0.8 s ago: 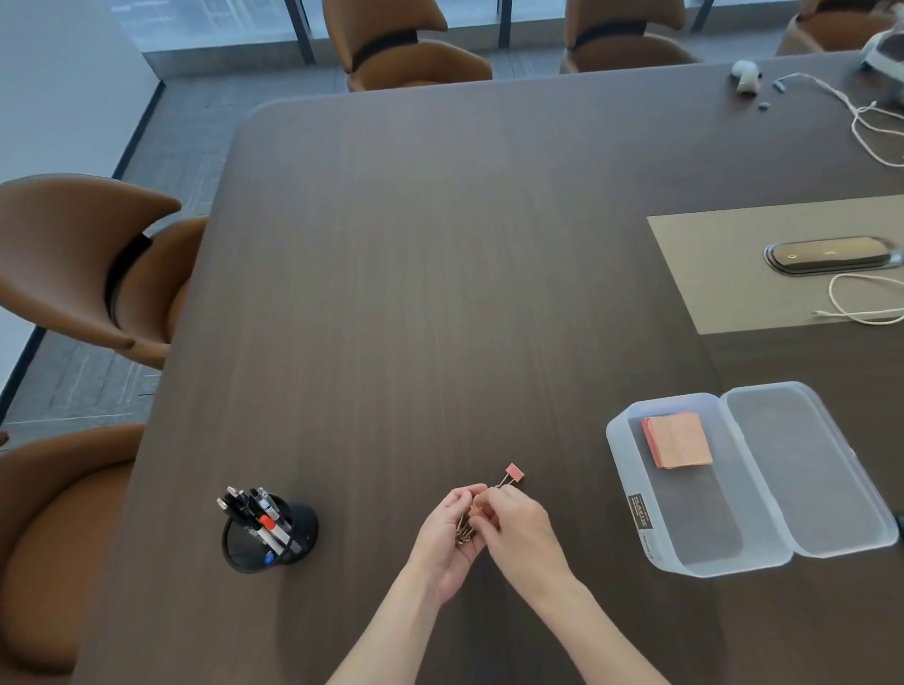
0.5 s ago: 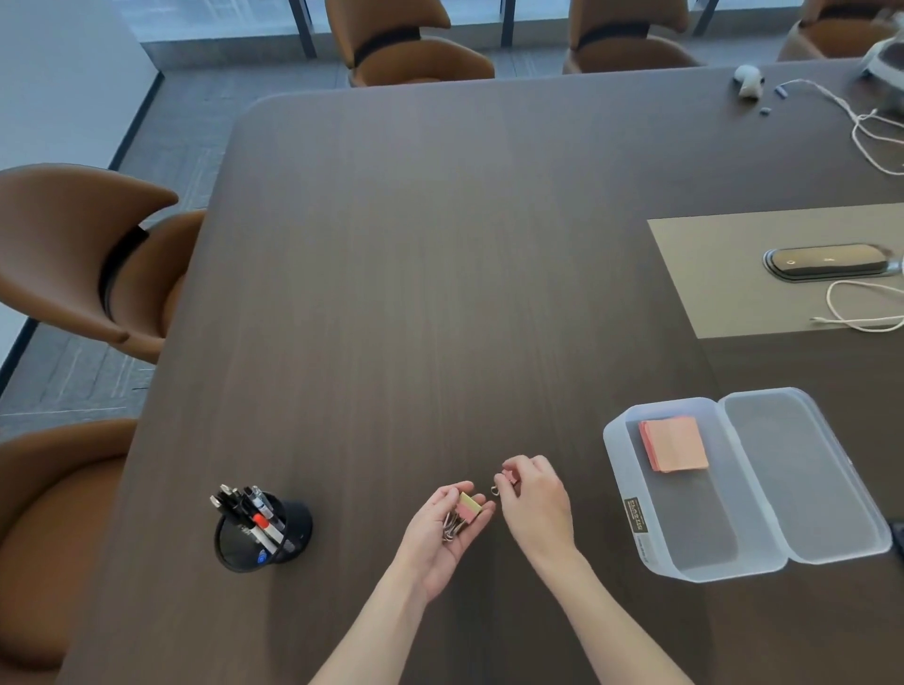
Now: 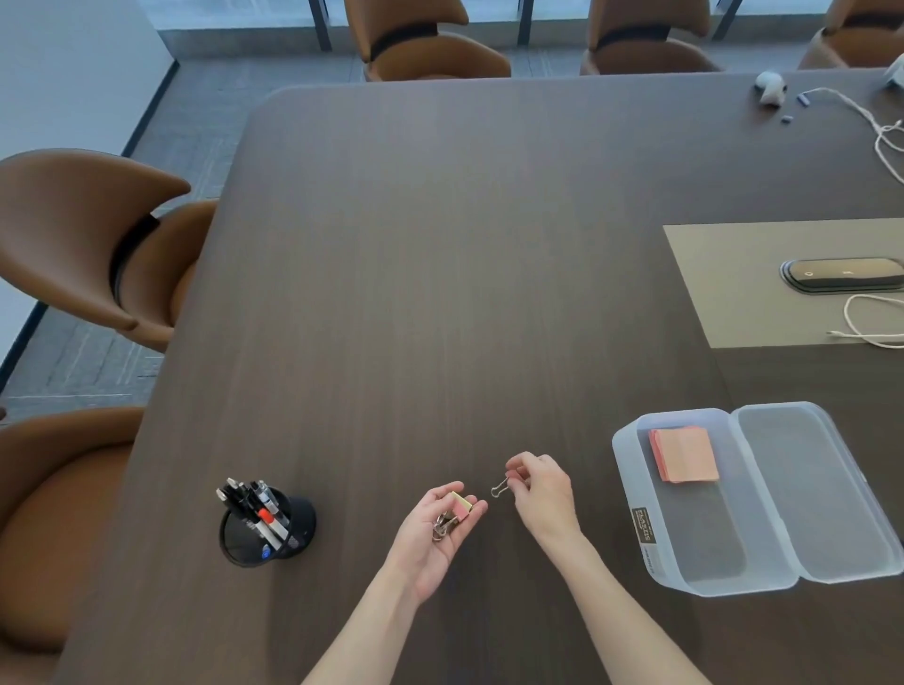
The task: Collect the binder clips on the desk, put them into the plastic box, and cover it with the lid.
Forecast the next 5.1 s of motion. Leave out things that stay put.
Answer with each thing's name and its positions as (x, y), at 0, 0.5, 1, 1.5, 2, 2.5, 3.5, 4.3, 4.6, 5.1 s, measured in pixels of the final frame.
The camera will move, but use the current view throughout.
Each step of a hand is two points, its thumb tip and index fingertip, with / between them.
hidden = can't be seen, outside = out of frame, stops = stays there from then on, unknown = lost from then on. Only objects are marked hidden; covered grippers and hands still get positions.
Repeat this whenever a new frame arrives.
bunch of pink and yellow binder clips: (452, 516) (458, 519) (500, 515) (714, 510) (749, 520) (741, 506) (767, 528) stops
translucent plastic box with hinged lid: (705, 503) (705, 503) (705, 503) (705, 503) (705, 503) (705, 503) (705, 503) (763, 507) (743, 500) (710, 496)
left hand: (457, 502)/(465, 492) (462, 502)/(478, 486) (505, 497)/(508, 487) (672, 487)/(687, 489) (700, 520)/(731, 529) (708, 514)/(704, 510) (744, 453)/(747, 449) (815, 345)/(803, 392) (737, 385)/(737, 394) (678, 423)/(680, 401)
right hand: (517, 478)/(507, 472) (467, 502)/(462, 496) (509, 504)/(510, 499) (686, 505)/(690, 493) (726, 521)/(727, 517) (737, 509)/(730, 511) (839, 538)/outside outside (848, 591)/(824, 564) (754, 535)/(834, 585)

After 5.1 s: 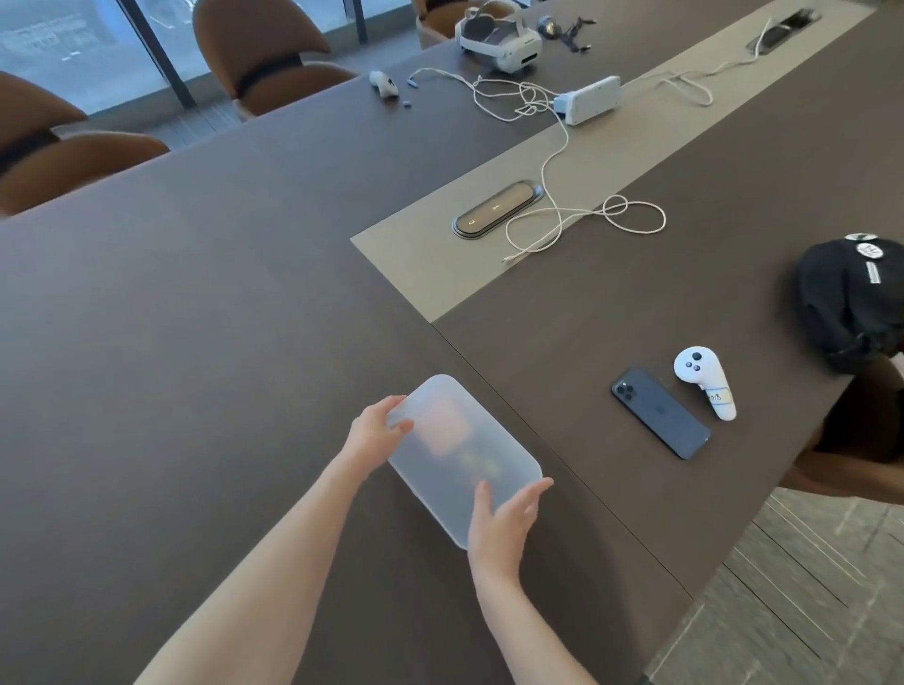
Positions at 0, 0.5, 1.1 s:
bunch of pink and yellow binder clips: (477, 463) (467, 464) (286, 584)
translucent plastic box with hinged lid: (460, 460) (454, 464) (303, 583)
left hand: (406, 419)/(406, 396) (389, 434)/(389, 415) (238, 650)/(218, 647)
right hand: (485, 479)/(553, 474) (477, 478)/(542, 451) (332, 569)/(349, 478)

